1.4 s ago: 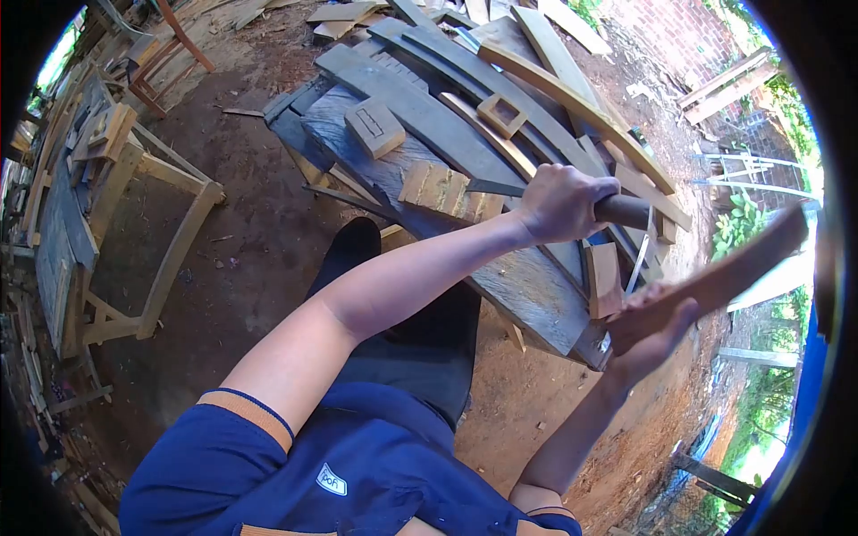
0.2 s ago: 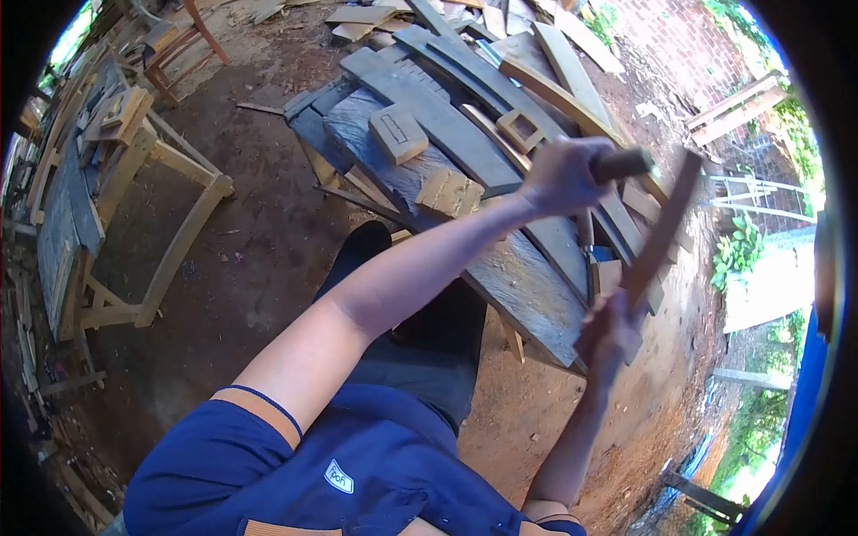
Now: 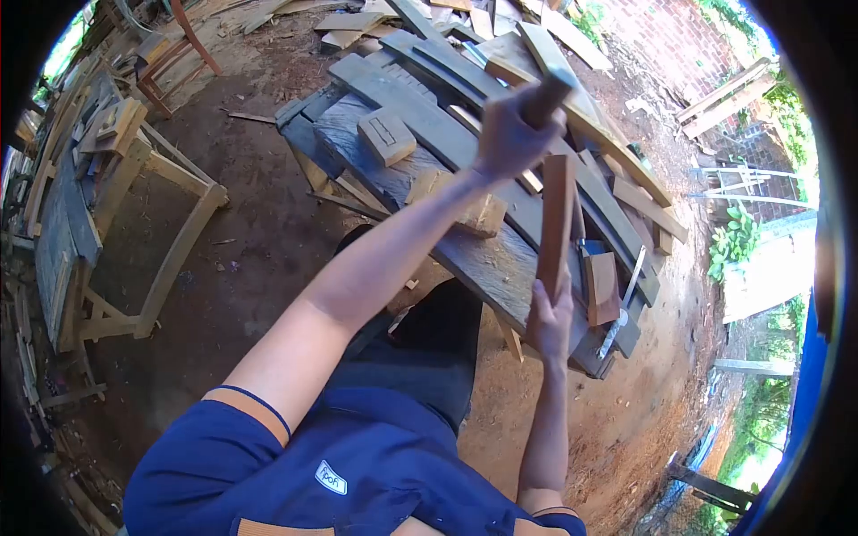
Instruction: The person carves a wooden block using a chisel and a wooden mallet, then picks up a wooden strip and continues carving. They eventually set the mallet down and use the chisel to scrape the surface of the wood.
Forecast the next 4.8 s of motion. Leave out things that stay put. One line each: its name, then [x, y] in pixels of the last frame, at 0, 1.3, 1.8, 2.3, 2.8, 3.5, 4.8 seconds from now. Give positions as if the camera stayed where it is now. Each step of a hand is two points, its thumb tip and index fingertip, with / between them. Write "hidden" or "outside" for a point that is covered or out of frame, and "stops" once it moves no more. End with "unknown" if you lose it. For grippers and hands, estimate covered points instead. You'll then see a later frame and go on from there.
wide chisel with wooden handle: [509, 134] [559, 185] [556, 204] [516, 139] [496, 150] [559, 215] [432, 123]
reddish-brown wooden mallet stick: [554, 241] [705, 282] [696, 275] [585, 255] [559, 264] [704, 334] [556, 258]
left hand: [558, 116]/[551, 113] [602, 195]/[601, 170] [600, 222]/[600, 202] [557, 127]/[547, 124] [539, 134]/[525, 141] [602, 234]/[610, 215] [460, 85]/[449, 87]
right hand: [537, 284]/[558, 257] [674, 293]/[653, 285] [658, 298]/[653, 282] [572, 282]/[567, 283] [546, 287]/[553, 273] [670, 337]/[647, 324] [541, 291]/[562, 271]

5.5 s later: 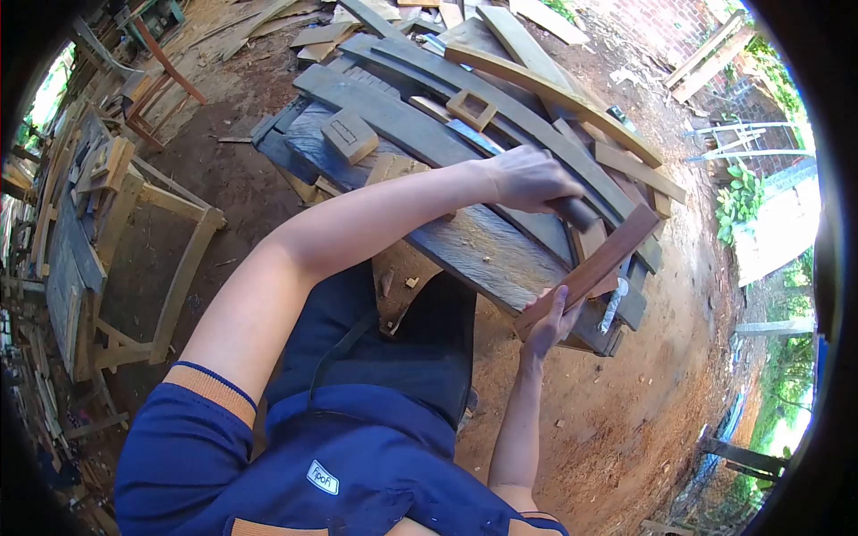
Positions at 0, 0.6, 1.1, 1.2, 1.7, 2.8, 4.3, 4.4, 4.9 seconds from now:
wide chisel with wooden handle: [526, 176] [495, 161] stops
narrow chisel with wooden handle: [554, 204] [564, 210] [579, 157] [595, 129] [396, 83] [379, 116] [385, 97] stops
left hand: [549, 208]/[572, 197] [574, 185]/[572, 174] [588, 146]/[584, 119] [603, 105]/[582, 53] [384, 18]/[377, 23] [380, 55]/[377, 66] [375, 34]/[372, 50] stops

